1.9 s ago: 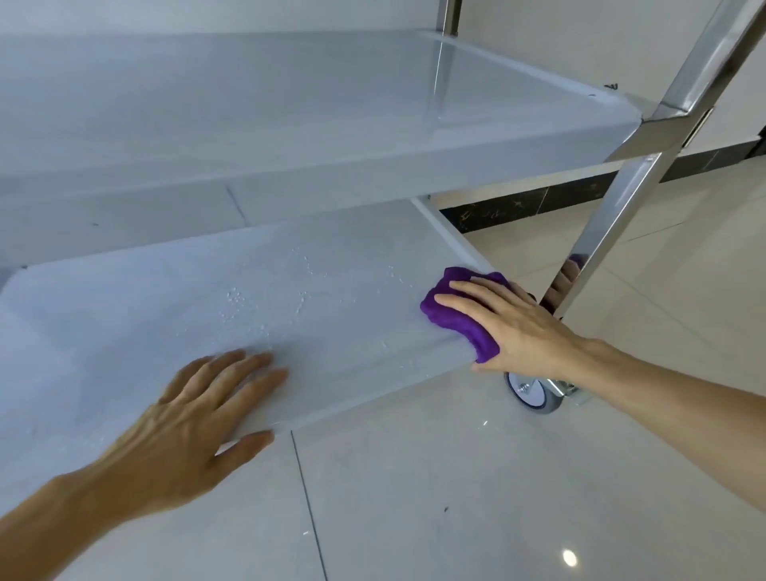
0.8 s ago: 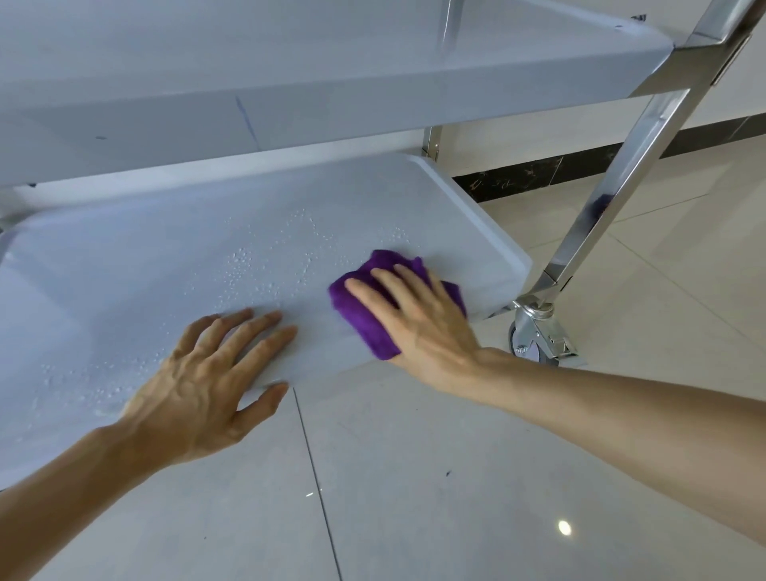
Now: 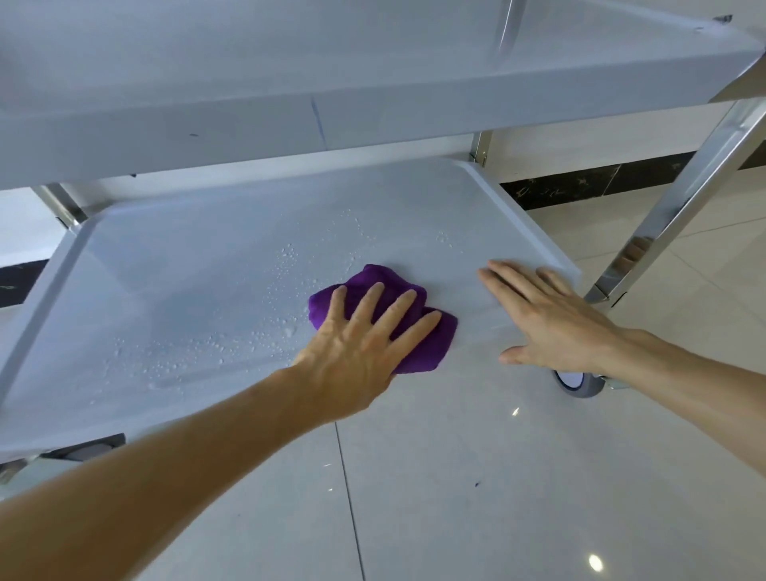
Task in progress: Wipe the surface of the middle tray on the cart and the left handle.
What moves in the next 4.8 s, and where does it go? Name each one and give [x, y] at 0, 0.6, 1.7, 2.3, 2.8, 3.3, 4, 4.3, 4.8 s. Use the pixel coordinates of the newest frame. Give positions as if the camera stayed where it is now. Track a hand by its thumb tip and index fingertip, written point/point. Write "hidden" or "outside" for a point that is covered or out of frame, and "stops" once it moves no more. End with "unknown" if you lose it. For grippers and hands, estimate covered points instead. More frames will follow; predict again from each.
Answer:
purple cleaning cloth: [383, 314] [329, 323] [159, 378] [222, 295] [74, 304] [244, 257] [264, 231] [298, 280] [300, 278]
left hand: [393, 368]/[426, 306] [373, 374]/[374, 307] [204, 399]/[208, 344] [266, 278]/[249, 258] [111, 276]/[101, 266] [270, 251]/[271, 234] [287, 225]/[259, 206] [281, 242]/[290, 272] [226, 289]/[220, 268]
right hand: [496, 358]/[484, 265] [417, 360]/[407, 272] [349, 386]/[326, 296] [361, 380]/[337, 303] [362, 380]/[333, 300] [357, 366]/[333, 297] [364, 393]/[337, 306] [315, 359]/[312, 309] [239, 291]/[235, 256]

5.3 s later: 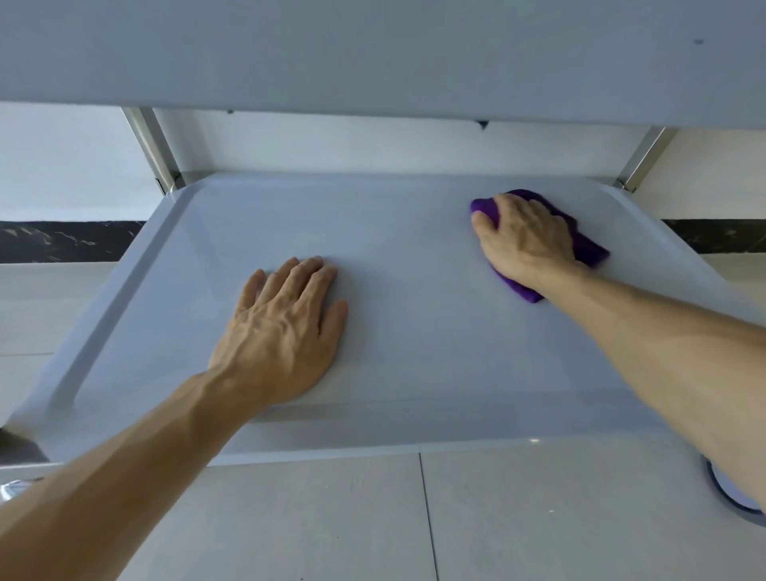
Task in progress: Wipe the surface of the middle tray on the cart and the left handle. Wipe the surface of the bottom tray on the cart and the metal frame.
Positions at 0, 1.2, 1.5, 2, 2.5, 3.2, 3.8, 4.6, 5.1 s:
purple cleaning cloth: [536, 240] [451, 247] [565, 289] [634, 333] [636, 344] [578, 252] [574, 215] outside outside
left hand: [340, 297]/[331, 263] [341, 296]/[334, 265] [343, 300]/[334, 268] [349, 303]/[332, 278] [501, 311]/[502, 272] [510, 311]/[502, 282] [507, 309]/[504, 278] [604, 364]/[616, 336] outside
right hand: [481, 213]/[496, 214] [421, 256]/[404, 227] [521, 278]/[510, 242] [596, 335]/[572, 293] [609, 352]/[577, 311] [554, 255]/[540, 222] [538, 199]/[538, 181] outside outside

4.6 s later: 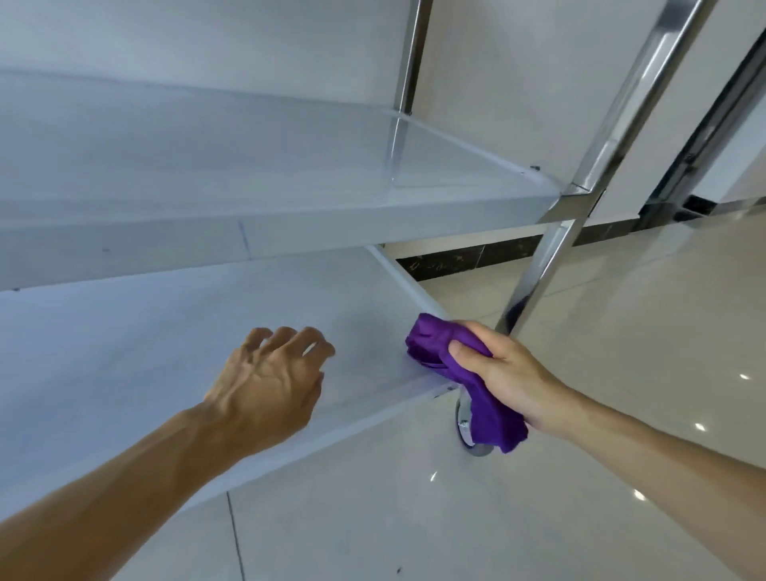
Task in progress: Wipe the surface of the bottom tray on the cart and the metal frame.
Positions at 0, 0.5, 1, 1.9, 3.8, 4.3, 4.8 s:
purple cleaning cloth: [467, 377] [594, 292] [538, 264] [545, 273] [714, 571] outside hidden
three-tier steel cart: [203, 192] [203, 192] [203, 192] [203, 192] [393, 180] hidden hidden
left hand: [317, 377]/[327, 354] [514, 274]/[537, 238] [486, 258]/[511, 208] [489, 238]/[490, 215] unknown
right hand: [447, 343]/[433, 329] [627, 239]/[583, 247] [522, 246]/[578, 206] [531, 258]/[560, 222] outside/[707, 504] outside unknown

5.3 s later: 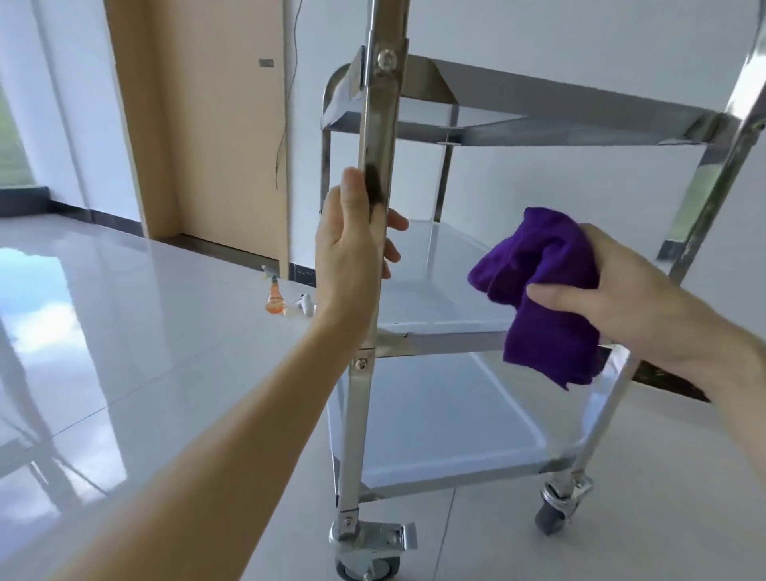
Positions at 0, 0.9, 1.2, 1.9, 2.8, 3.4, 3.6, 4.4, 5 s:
purple cleaning cloth: [545, 287] [452, 337] [390, 328] [451, 334] [411, 379] [342, 480] [342, 468] [359, 456] [455, 461]
three-tier steel cart: [461, 281] [434, 275] [436, 276] [424, 273] [417, 277] stops
left hand: [350, 174]/[384, 195] [289, 172]/[334, 195] [310, 167]/[328, 197] [328, 231]/[309, 229] [319, 388]/[281, 327] [318, 410]/[297, 424] [311, 406]/[298, 422] [301, 407]/[285, 416] [293, 404]/[284, 408]
right hand: [524, 291]/[533, 239] [422, 356]/[413, 304] [337, 355]/[340, 294] [415, 354]/[409, 298] [415, 406]/[386, 384] [308, 513]/[316, 451] [306, 503]/[308, 431] [350, 488]/[335, 432] [458, 485]/[433, 432]

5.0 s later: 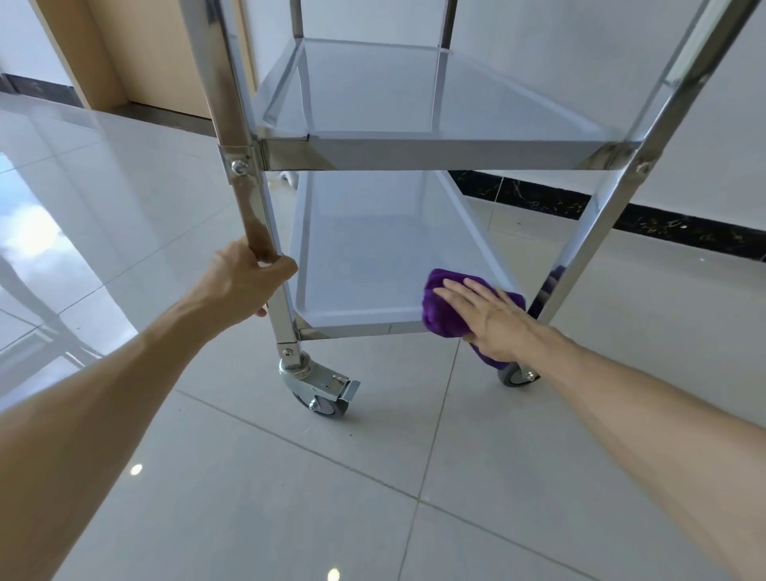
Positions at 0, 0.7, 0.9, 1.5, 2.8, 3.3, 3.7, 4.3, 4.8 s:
purple cleaning cloth: [464, 311] [466, 290] [485, 199] hidden outside outside outside [743, 76] [711, 72]
three-tier steel cart: [413, 96] [413, 96] [413, 96] [413, 96] [410, 95] [422, 91] [416, 120] [412, 125] [395, 120]
left hand: [285, 261]/[276, 268] outside outside outside outside unknown
right hand: [467, 333]/[441, 286] [448, 284]/[438, 236] [459, 193]/[456, 133] unknown

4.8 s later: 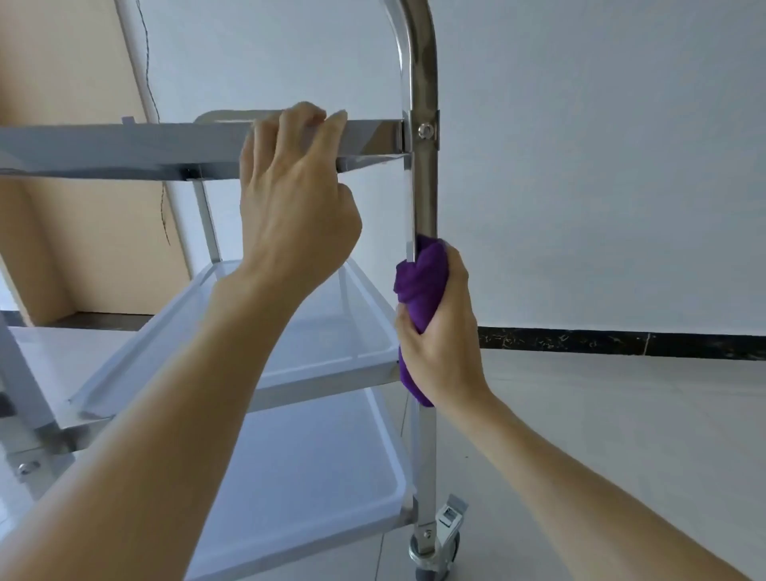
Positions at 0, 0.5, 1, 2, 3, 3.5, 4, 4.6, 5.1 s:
purple cleaning cloth: [420, 309] [426, 399] [425, 513] [339, 567] [193, 405] [214, 419] [299, 400] [349, 420] outside
three-tier steel cart: [269, 329] [261, 321] [259, 324] [172, 334] [125, 334] [163, 328] [238, 326] [321, 314] [303, 305]
left hand: [316, 185]/[332, 110] [347, 356]/[365, 337] [346, 366]/[358, 356] [223, 286]/[269, 305] outside outside outside outside outside/[3, 275]
right hand: [399, 306]/[432, 248] [398, 390]/[421, 348] [398, 482]/[417, 459] [305, 570]/[310, 529] [178, 350]/[191, 364] [194, 357]/[213, 371] [283, 342]/[297, 357] [317, 364]/[331, 392] outside

